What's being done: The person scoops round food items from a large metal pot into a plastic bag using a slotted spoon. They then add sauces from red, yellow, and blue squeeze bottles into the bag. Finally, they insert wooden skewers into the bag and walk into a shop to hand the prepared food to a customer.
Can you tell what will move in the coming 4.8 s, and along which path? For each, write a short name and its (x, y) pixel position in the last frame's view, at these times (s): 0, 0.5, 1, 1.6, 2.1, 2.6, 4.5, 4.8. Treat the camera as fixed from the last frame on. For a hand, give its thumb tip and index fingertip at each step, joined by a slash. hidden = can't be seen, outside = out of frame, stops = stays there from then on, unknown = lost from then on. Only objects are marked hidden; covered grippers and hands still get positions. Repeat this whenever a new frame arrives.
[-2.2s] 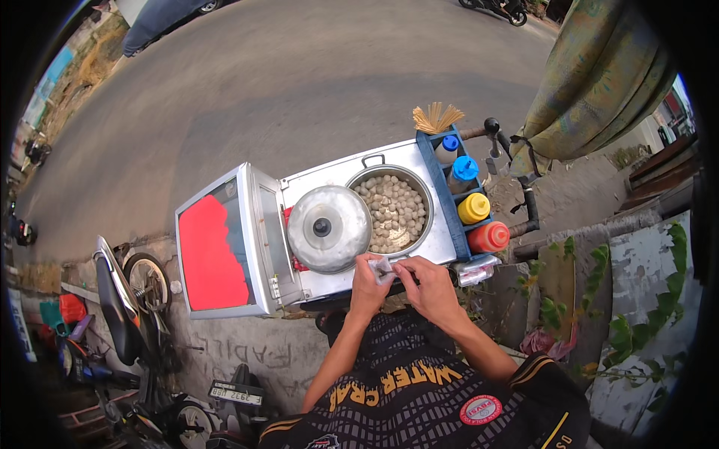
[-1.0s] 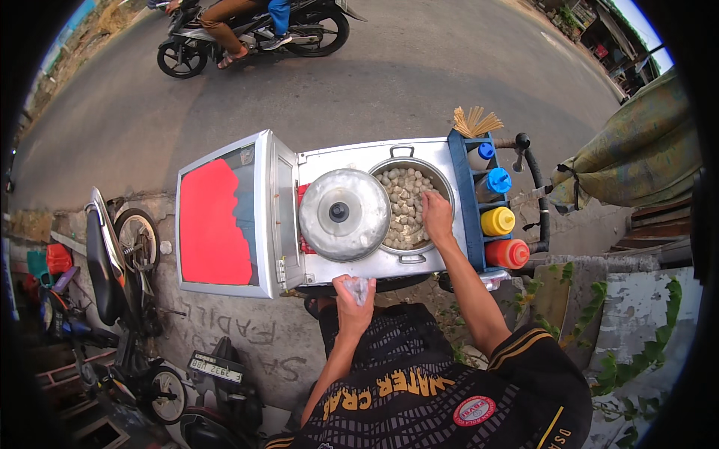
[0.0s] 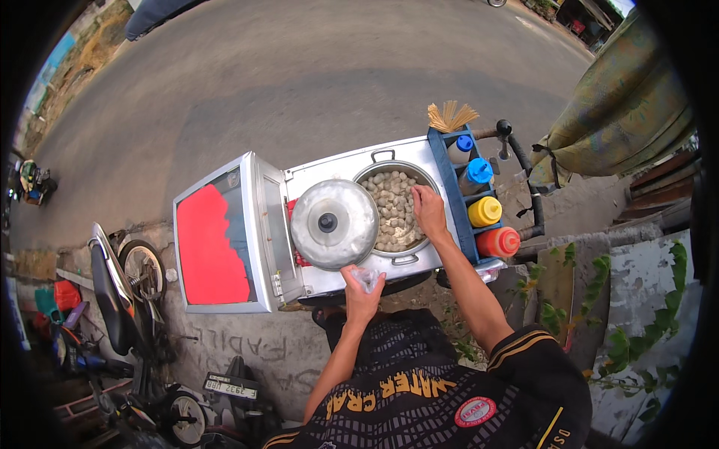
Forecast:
small clear plastic bag: (365, 278) (356, 286) (355, 285) (365, 272) (358, 280) (359, 282) (380, 256) (381, 260)
metal serving fork: (409, 194) (400, 197) (409, 200) (416, 203) (405, 198) (398, 193) (384, 268) (397, 274)
left hand: (383, 274)/(358, 268) (375, 282)/(348, 277) (375, 282)/(348, 276) (384, 270)/(358, 261) (377, 276)/(351, 270) (379, 280)/(352, 272) (371, 254)/(372, 249) (369, 256)/(369, 251)
right hand: (414, 190)/(414, 189) (408, 196)/(407, 193) (419, 195)/(418, 193) (428, 198)/(427, 198) (411, 196)/(411, 195) (406, 191)/(406, 189) (392, 281)/(390, 271) (407, 287)/(405, 279)

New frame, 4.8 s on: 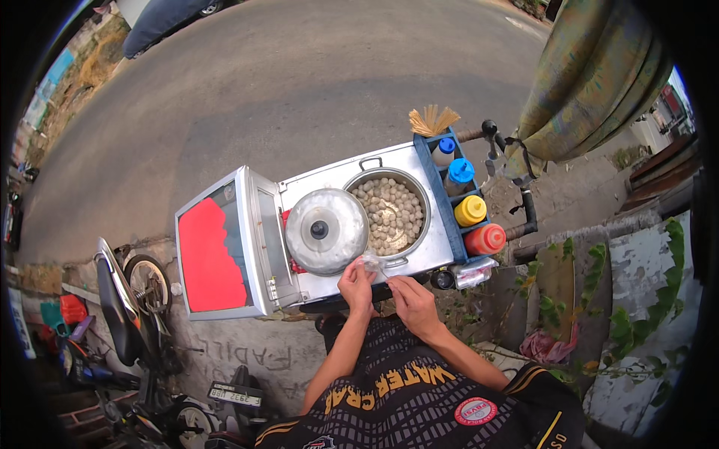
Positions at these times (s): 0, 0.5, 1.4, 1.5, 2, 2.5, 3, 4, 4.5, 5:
metal serving fork: (384, 275) (394, 204) (402, 257) (397, 258) (395, 267) (386, 203) (385, 200) (386, 201) (401, 197) (394, 201)
right hand: (395, 288)/(393, 280) (406, 208)/(405, 203) (427, 253)/(421, 252) (414, 262)/(411, 256) (415, 274)/(412, 269) (396, 214)/(390, 208) (394, 208)/(390, 203) (391, 202)/(390, 200) (405, 200)/(406, 199) (396, 202)/(397, 201)

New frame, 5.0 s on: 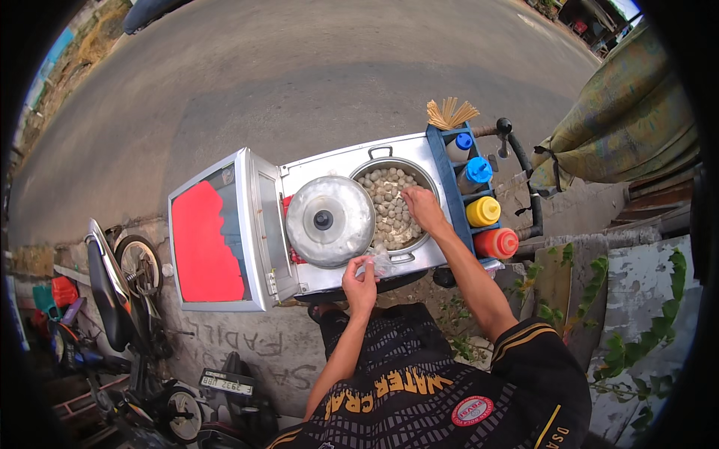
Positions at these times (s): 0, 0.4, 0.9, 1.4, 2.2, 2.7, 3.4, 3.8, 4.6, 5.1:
small clear plastic bag: (380, 264) (375, 261) (376, 256) (377, 257) (367, 261) (363, 265) (362, 264) (352, 268) (349, 275) (350, 273)
metal serving fork: (401, 193) (419, 206) (392, 257) (380, 274) (409, 251) (419, 250) (423, 246) (426, 239) (383, 274) (377, 267)
left hand: (369, 260)/(370, 258) (367, 253)/(367, 251) (363, 248)/(367, 246) (366, 252)/(369, 248) (357, 253)/(353, 246) (346, 260)/(352, 257) (350, 256)/(352, 251) (333, 265)/(334, 261) (329, 275)/(330, 271) (329, 274)/(331, 271)
right hand: (404, 194)/(404, 194) (435, 199)/(429, 202) (406, 267)/(405, 260) (388, 288)/(386, 278) (431, 260)/(427, 256) (440, 257)/(434, 253) (444, 254)/(439, 250) (445, 248)/(440, 243) (401, 268)/(398, 265) (391, 266)/(389, 261)

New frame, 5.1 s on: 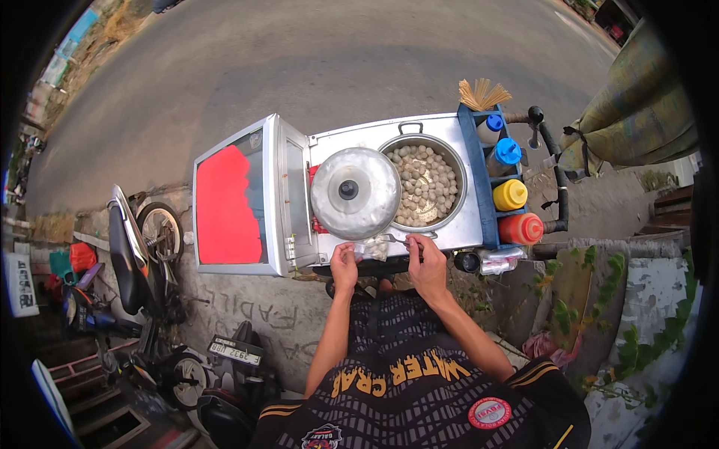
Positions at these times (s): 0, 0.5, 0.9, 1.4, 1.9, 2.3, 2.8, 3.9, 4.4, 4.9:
small clear plastic bag: (372, 248) (371, 248) (373, 249) (385, 249) (394, 238) stops
metal serving fork: (399, 241) (395, 259) (395, 251) (451, 198) (445, 194) (450, 192) (440, 205) (434, 195) (449, 200) (454, 207)
left hand: (350, 247)/(353, 244) (349, 249)/(351, 244) (353, 250)/(355, 246) (375, 245)/(375, 239) (390, 239)/(388, 230) (389, 241)/(387, 231) (390, 243)/(389, 234) (386, 245)/(385, 236) (388, 243)/(387, 234) (384, 231)/(385, 227)
right hand: (413, 241)/(412, 236) (408, 270)/(405, 261) (410, 255)/(408, 250) (462, 203)/(461, 198) (452, 199)/(452, 193) (455, 203)/(454, 195) (447, 213)/(446, 207) (441, 197)/(441, 192) (467, 195)/(462, 195) (472, 205)/(467, 204)

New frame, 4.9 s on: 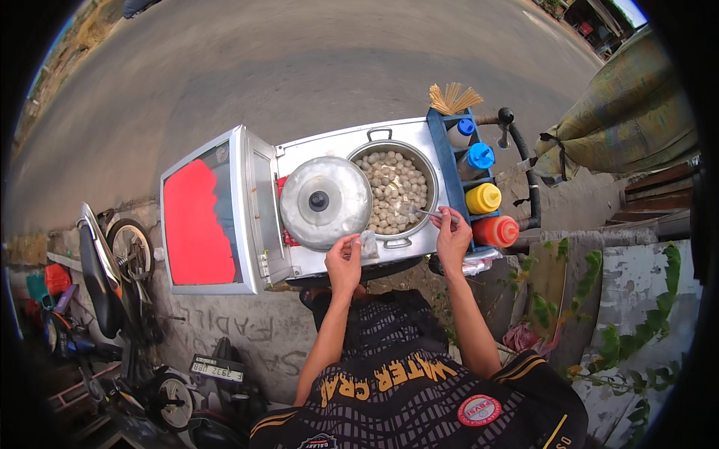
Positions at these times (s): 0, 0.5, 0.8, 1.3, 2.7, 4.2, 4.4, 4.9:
metal serving fork: (427, 212) (407, 202) (400, 204) (406, 204) (409, 237) (409, 215) stops
right hand: (445, 209)/(440, 209) (413, 206)/(412, 201) (407, 206)/(405, 202) (413, 206)/(411, 202) (433, 229)/(424, 229) (422, 220)/(419, 214) stops

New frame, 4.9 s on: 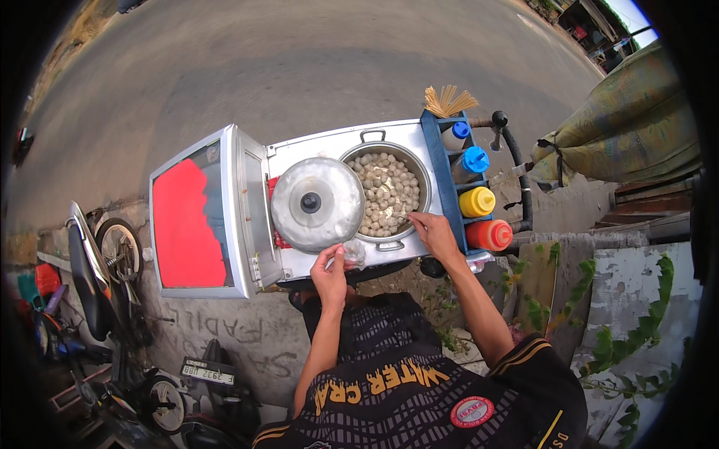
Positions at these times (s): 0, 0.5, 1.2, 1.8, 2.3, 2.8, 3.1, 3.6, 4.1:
metal serving fork: (402, 218) (418, 213) (416, 216) (414, 229) (366, 255) (380, 257) (417, 218) (414, 212) (422, 204)
right hand: (414, 220)/(412, 216) (427, 213)/(426, 208) (433, 207)/(430, 207) (437, 225)/(428, 223) (381, 259)/(378, 251) (400, 268)/(398, 260) (425, 222)/(424, 217) (418, 213)/(416, 213) (429, 203)/(428, 198)

